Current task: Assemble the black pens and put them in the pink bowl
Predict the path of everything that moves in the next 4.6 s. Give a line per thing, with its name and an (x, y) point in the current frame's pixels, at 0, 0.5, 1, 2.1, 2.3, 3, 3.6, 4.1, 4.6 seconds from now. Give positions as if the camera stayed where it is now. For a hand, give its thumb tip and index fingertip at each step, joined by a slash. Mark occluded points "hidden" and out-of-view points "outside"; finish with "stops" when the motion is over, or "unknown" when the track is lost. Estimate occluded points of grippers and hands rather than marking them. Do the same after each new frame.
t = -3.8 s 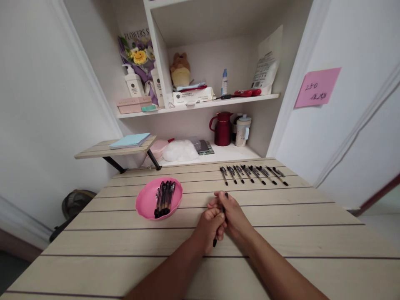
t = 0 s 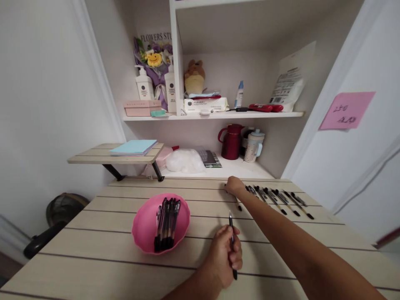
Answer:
small silver pen tip: (230, 215) (233, 216) (234, 216) (234, 216) (234, 216) hidden hidden (236, 218) (239, 212)
left hand: (230, 228)/(236, 233) (233, 230)/(238, 235) (234, 231)/(239, 235) (235, 231)/(239, 235) (235, 231)/(240, 236) (235, 227)/(239, 237) (235, 227)/(240, 238) (236, 227)/(239, 239) (237, 229)/(242, 241)
right hand: (228, 189)/(228, 185) (236, 184)/(236, 183) (243, 198)/(243, 197) (246, 197)/(246, 197) (249, 197)/(248, 198) (232, 214)/(238, 225) (236, 215)/(236, 225) (237, 215)/(234, 220) (241, 210)/(238, 215)

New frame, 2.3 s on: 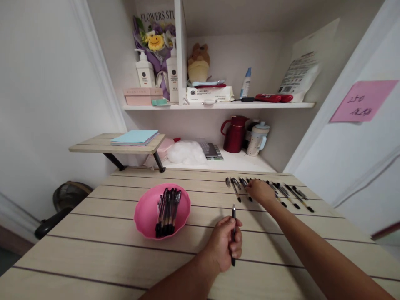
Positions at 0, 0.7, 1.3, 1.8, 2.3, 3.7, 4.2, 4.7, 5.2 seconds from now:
black pen: (234, 236) (234, 240) (235, 241) (235, 239) (237, 239) (234, 237) (232, 233) (225, 222) (225, 188)
left hand: (235, 220)/(239, 225) (235, 217)/(238, 226) (235, 217)/(239, 227) (236, 217)/(238, 228) (237, 219)/(241, 230) (234, 218)/(240, 227) (230, 214)/(237, 223) (221, 210)/(225, 211) (216, 209)/(222, 207)
right hand: (250, 189)/(249, 190) (232, 205)/(237, 215) (236, 205)/(236, 215) (238, 206)/(234, 210) (242, 201)/(238, 206) (232, 189)/(233, 190) (236, 192)/(236, 196) (228, 239)/(233, 242) (231, 199)/(231, 199)

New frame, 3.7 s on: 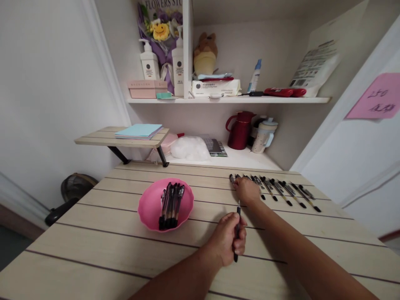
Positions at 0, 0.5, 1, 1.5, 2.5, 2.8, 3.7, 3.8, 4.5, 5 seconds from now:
black pen: (237, 232) (235, 229) (228, 218) (228, 184) (230, 185) stops
black pen: hidden hidden hidden hidden hidden hidden hidden hidden (235, 239) (239, 250)
clear and black pen cap: hidden hidden hidden hidden hidden hidden hidden hidden (247, 217) (248, 232)
left hand: (237, 214)/(243, 223) (233, 210)/(240, 219) (224, 206)/(228, 207) (219, 205)/(225, 202) (223, 207)/(226, 206) (228, 209)/(230, 209) unknown
right hand: (235, 185)/(237, 186) (239, 188)/(239, 192) (231, 234)/(236, 237) (234, 195)/(234, 195) (237, 193)/(238, 195) (245, 222)/(241, 228) (238, 259)/(234, 264) (238, 259)/(234, 264) (259, 204)/(238, 202) (252, 212)/(243, 221)

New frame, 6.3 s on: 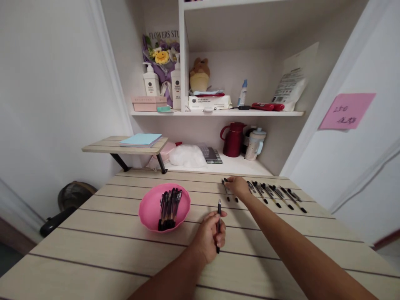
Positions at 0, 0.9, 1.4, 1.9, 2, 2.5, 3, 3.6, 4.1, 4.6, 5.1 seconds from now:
black pen: (219, 227) (218, 226) (222, 235) (222, 236) (222, 237) (223, 235) (226, 237) (223, 237) (222, 235) (221, 233) (212, 214)
clear and black pen cap: (225, 180) (217, 182) stops
small silver pen tip: (219, 202) (219, 201) hidden hidden hidden (225, 207) (231, 203) (228, 195) hidden hidden hidden
left hand: (219, 216)/(223, 215) (218, 215)/(223, 215) (227, 220)/(225, 224) (224, 215)/(227, 223) (225, 216)/(227, 222) (224, 216)/(227, 223) (227, 220)/(230, 229) (225, 217)/(230, 225) (223, 217)/(229, 225) (221, 215)/(227, 221) (206, 206)/(211, 204)
right hand: (226, 185)/(225, 185) (222, 177)/(221, 181) (220, 205)/(225, 211) (224, 207)/(226, 216) (225, 207)/(225, 214) (229, 205)/(223, 210) (233, 204)/(228, 202) (228, 195)/(227, 197) (223, 189)/(222, 190) (222, 188)/(223, 190) (219, 234)/(224, 239)

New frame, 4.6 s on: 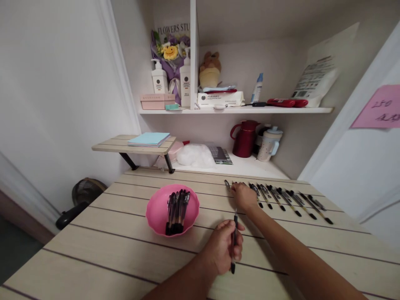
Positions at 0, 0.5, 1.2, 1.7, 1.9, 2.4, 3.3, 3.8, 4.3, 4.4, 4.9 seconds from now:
black pen: (234, 242) (223, 220) (222, 187) (224, 187) (225, 188) (226, 193) stops
black pen: hidden hidden hidden hidden hidden hidden hidden (192, 203) (250, 256) (251, 274) (252, 260)
clear and black pen cap: hidden hidden hidden hidden hidden hidden hidden (197, 189) (256, 242) (260, 245) (256, 243)
left hand: (234, 221)/(241, 228) (217, 210)/(221, 208) (219, 212)/(222, 208) (220, 214)/(221, 211) (221, 214)/(222, 211) (223, 216)/(223, 211) (176, 205)/(169, 203) (196, 210)/(195, 206) (260, 250)/(253, 242) (261, 255)/(257, 259) (262, 248)/(255, 243)
right hand: (233, 191)/(234, 192) (231, 242)/(237, 247) (227, 194)/(226, 194) (229, 195)/(227, 194) (231, 197)/(228, 194) (233, 214)/(232, 211) (235, 241)/(234, 244) (238, 229)/(236, 238) (255, 223)/(252, 234) (261, 226)/(253, 232) (257, 226)/(248, 232)

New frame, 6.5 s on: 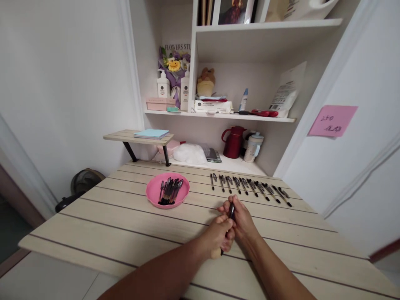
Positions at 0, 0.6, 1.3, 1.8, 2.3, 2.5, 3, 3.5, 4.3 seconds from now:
black pen: (226, 231) (222, 222) (215, 213) (214, 213) (215, 212) (215, 216) stops
clear and black pen cap: (231, 209) (241, 203) (208, 171) (207, 172) stops
left hand: (235, 219)/(233, 226) (223, 209)/(227, 214) (210, 201)/(216, 207) (209, 201)/(216, 207) (213, 199)/(216, 205) (218, 201)/(217, 207) (216, 200)/(218, 205) stops
right hand: (235, 197)/(231, 202) (238, 193)/(236, 198) (208, 176)/(210, 173) (204, 174)/(207, 173) (217, 185)/(215, 195) (213, 189)/(216, 197) (215, 190)/(215, 198) (214, 191)/(215, 198) (216, 191)/(213, 195)

